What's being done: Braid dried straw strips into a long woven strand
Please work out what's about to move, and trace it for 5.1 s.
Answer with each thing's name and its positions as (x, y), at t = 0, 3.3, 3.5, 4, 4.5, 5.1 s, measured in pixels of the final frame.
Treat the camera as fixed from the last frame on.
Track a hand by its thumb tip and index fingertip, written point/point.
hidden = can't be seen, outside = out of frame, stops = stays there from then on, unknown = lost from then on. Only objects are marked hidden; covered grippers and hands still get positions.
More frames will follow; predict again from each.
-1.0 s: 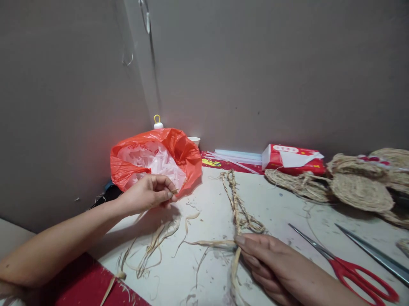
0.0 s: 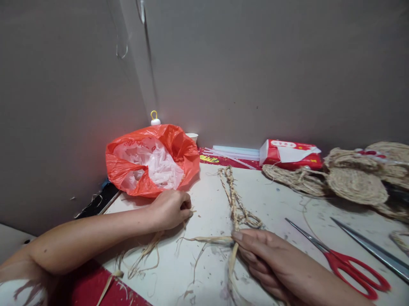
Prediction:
right hand: (228, 230)/(249, 254) (234, 229)/(258, 257) (234, 228)/(258, 257) (233, 228)/(257, 255) (235, 228)/(257, 256) (232, 231)/(251, 256)

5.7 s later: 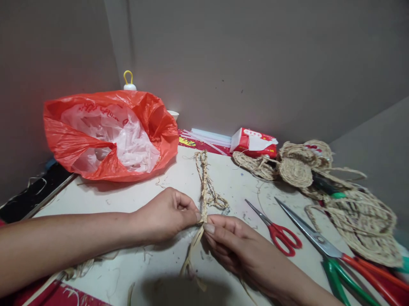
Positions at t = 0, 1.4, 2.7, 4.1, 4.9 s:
left hand: (203, 218)/(198, 228) (207, 238)/(205, 228) (208, 231)/(199, 240) (216, 225)/(207, 242) (199, 231)/(199, 248)
right hand: (202, 222)/(216, 247) (203, 220)/(212, 245) (200, 233)/(206, 252) (222, 225)/(222, 241) (199, 222)/(209, 251)

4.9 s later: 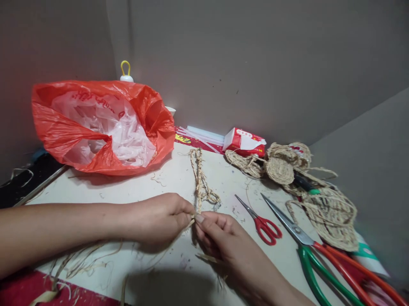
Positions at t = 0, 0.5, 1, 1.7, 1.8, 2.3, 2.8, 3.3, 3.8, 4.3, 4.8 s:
left hand: (194, 223)/(194, 239) (205, 228)/(203, 239) (192, 211)/(196, 204) (190, 221)/(191, 227) (187, 220)/(189, 231) (195, 216)/(192, 235) (193, 221)/(186, 234) (202, 225)/(190, 238) (210, 220)/(197, 234) (209, 230)/(202, 245) (179, 185)/(174, 194)
right hand: (194, 214)/(202, 241) (190, 218)/(193, 238) unknown

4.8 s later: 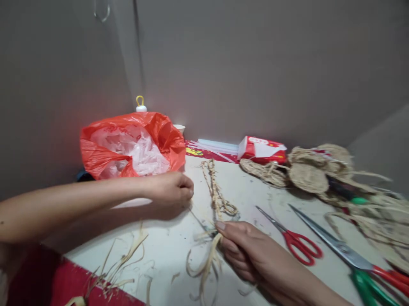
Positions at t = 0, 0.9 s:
left hand: (191, 195)/(187, 204) outside

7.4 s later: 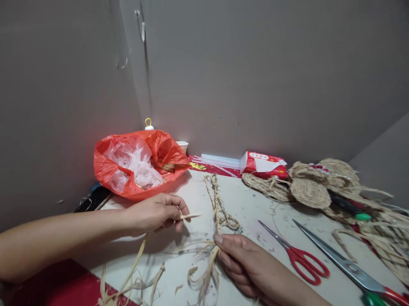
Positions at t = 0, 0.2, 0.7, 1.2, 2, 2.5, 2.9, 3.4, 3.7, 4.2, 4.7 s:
wide dried straw strip: (144, 241) (151, 253) (154, 265) (155, 279) (182, 256) (183, 260) (168, 259) hidden hidden hidden hidden
left hand: (187, 219)/(186, 219) (202, 222)/(193, 234) (205, 235)/(212, 242) (201, 240)/(212, 248) (214, 248)/(222, 256) (207, 238)/(202, 249) (211, 238)/(203, 248) (217, 255)/(217, 260) (216, 258)/(216, 253) (206, 236)/(217, 211) (211, 245)/(211, 256)
right hand: (211, 232)/(232, 264) (213, 232)/(233, 262) (216, 231)/(234, 262) (215, 229)/(231, 260) (213, 232)/(229, 262) (212, 231)/(229, 263) (211, 230)/(225, 260) (211, 234)/(229, 263) (212, 235)/(219, 257) (212, 234)/(213, 253) (211, 238)/(214, 258)

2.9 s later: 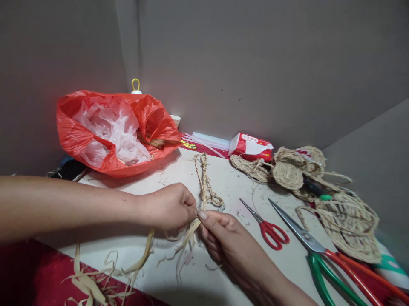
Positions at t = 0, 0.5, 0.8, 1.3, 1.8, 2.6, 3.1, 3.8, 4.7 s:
left hand: (198, 217)/(189, 227) (202, 233)/(202, 237) (202, 237)/(201, 230) (195, 217)/(208, 190) (197, 223)/(197, 234) (197, 213)/(190, 225) (208, 226)/(194, 237) (199, 227)/(190, 236) (204, 226)/(200, 242)
right hand: (199, 209)/(209, 236) (199, 214)/(213, 239) (199, 214)/(204, 234) (200, 214)/(199, 231) (199, 217)/(198, 235) (198, 219)/(198, 237) (195, 224)/(188, 237) (196, 231)/(204, 253) (225, 218)/(223, 235)

